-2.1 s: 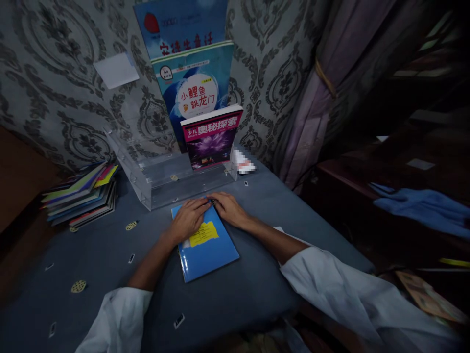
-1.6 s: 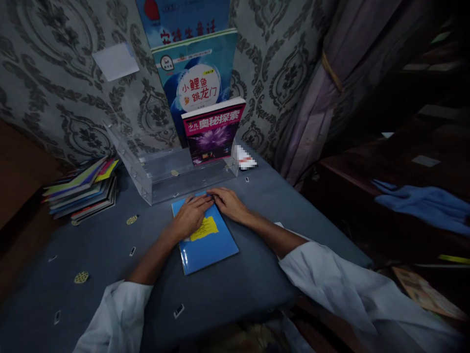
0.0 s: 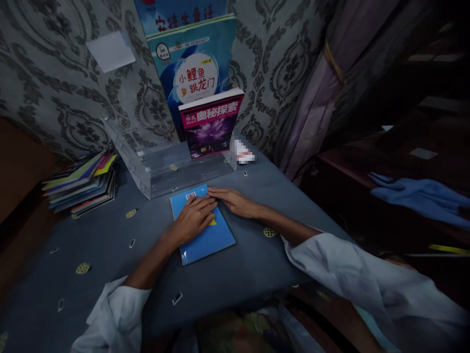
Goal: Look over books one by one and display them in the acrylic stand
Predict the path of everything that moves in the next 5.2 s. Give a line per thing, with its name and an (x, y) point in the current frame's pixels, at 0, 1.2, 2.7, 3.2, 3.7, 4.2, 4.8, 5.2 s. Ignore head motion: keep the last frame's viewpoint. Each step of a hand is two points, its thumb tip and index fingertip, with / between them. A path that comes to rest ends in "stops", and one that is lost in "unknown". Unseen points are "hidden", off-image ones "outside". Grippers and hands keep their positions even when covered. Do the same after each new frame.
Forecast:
left hand: (215, 215)/(220, 205) (217, 221)/(222, 213) (225, 244)/(223, 212) (225, 244)/(224, 217) (224, 243)/(228, 228) (215, 251)/(228, 237) (216, 273)/(219, 247) (212, 277)/(208, 246)
right hand: (223, 202)/(204, 194) (220, 206)/(204, 196) (221, 206)/(205, 199) (223, 209)/(205, 202) (227, 218)/(208, 208) (238, 234)/(216, 224) (235, 258)/(216, 244) (229, 262)/(209, 248)

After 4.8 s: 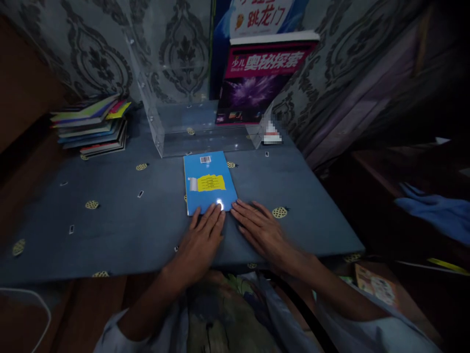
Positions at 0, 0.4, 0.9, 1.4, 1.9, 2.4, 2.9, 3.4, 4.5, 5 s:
blue book with yellow heart: (210, 182) (210, 182) (210, 182) (210, 182) (210, 182) (210, 182) (210, 182) (211, 182) (218, 274) (224, 201)
left hand: (220, 234)/(227, 214) (216, 237)/(217, 210) (208, 241)/(203, 215) (194, 223)/(199, 209) (189, 206)/(199, 195) (189, 185)/(197, 176) (188, 168)/(194, 160) (188, 169)/(194, 160) (184, 243)/(200, 225) (184, 220)/(194, 203)
right hand: (240, 227)/(225, 211) (234, 228)/(218, 213) (212, 227)/(193, 210) (192, 209)/(180, 196) (188, 197)/(178, 185) (186, 179)/(180, 168) (194, 169)/(190, 157) (213, 168)/(209, 156) (246, 269)/(228, 246) (241, 212)/(233, 209)

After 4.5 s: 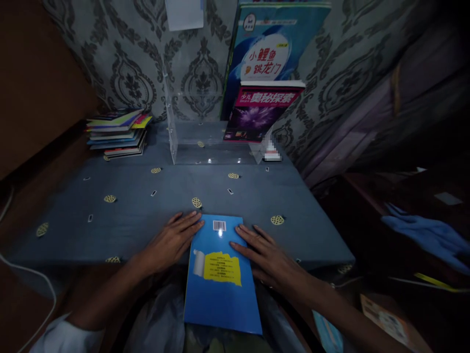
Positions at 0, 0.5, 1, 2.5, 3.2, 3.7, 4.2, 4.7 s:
blue book with yellow heart: (220, 269) (230, 202) (217, 185) stops
left hand: (192, 237)/(207, 222) (194, 215)/(203, 203) (198, 196)/(196, 183) (199, 170)/(203, 165) (198, 171)/(203, 165) (199, 171)/(203, 165) (210, 173)/(216, 166) (220, 177)/(226, 167)
right hand: (245, 268)/(231, 243) (244, 212)/(237, 210) (225, 182)/(238, 193) (204, 178)/(199, 168) (201, 178)/(202, 165) (221, 171)/(217, 164) (231, 161)/(222, 160) (231, 161)/(222, 159)

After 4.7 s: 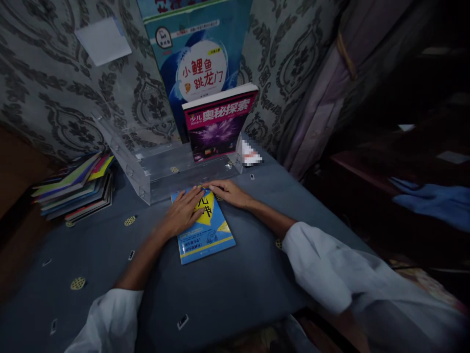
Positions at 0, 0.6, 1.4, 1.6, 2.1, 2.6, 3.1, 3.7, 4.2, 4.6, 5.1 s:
left hand: (203, 208)/(206, 193) (203, 211)/(217, 204) (212, 218)/(220, 208) (214, 220)/(219, 208) (215, 222)/(221, 211) (214, 223)/(222, 214) (216, 229)/(222, 217) (221, 235)/(225, 223) (227, 249)/(229, 233) (228, 251)/(230, 237) (225, 253)/(231, 243)
right hand: (208, 187)/(199, 186) (214, 192)/(200, 187) (219, 202)/(200, 193) (220, 204)/(201, 193) (222, 208)/(204, 196) (227, 211)/(205, 198) (231, 216)/(207, 203) (234, 222)/(211, 209) (236, 227)/(213, 215) (238, 231)/(215, 220) (245, 241)/(218, 229)

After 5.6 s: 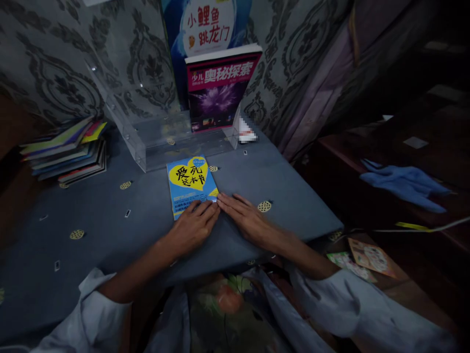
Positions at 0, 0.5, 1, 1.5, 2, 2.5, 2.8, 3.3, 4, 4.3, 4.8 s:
left hand: (210, 221)/(220, 209) (204, 231)/(214, 215) (200, 236)/(208, 221) (187, 238)/(196, 223) (178, 234)/(186, 220) (177, 231)/(185, 219) (178, 228)/(185, 220) (180, 229)/(185, 219) (184, 225)/(185, 210) (185, 204)/(184, 187) (184, 181)/(183, 169)
right hand: (236, 216)/(213, 202) (232, 222)/(213, 206) (224, 226)/(204, 212) (214, 229)/(191, 218) (199, 225)/(175, 216) (180, 215)/(165, 208) (175, 201)/(163, 194) (172, 180)/(163, 177) (194, 171)/(184, 166) (201, 167)/(191, 163) (203, 164)/(194, 163)

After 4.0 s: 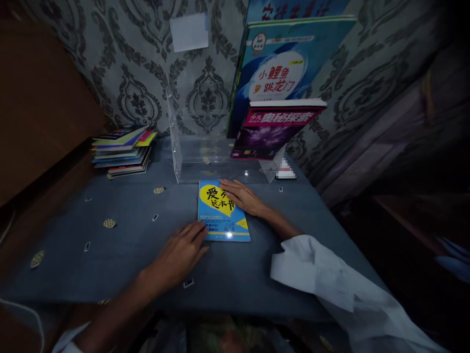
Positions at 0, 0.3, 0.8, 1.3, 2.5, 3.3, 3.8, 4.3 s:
left hand: (206, 246)/(210, 231) (210, 225)/(212, 207) (213, 201)/(214, 189) (222, 223)/(225, 206) (238, 234)/(251, 217) (210, 203)/(213, 183) (209, 202)/(209, 185) (210, 201)/(206, 185)
right hand: (225, 193)/(215, 186) (232, 192)/(223, 185) (235, 190)/(226, 185) (235, 189)/(226, 185) (241, 177)/(230, 181) (215, 201)/(204, 194) (222, 199)/(224, 183) (226, 202)/(230, 186)

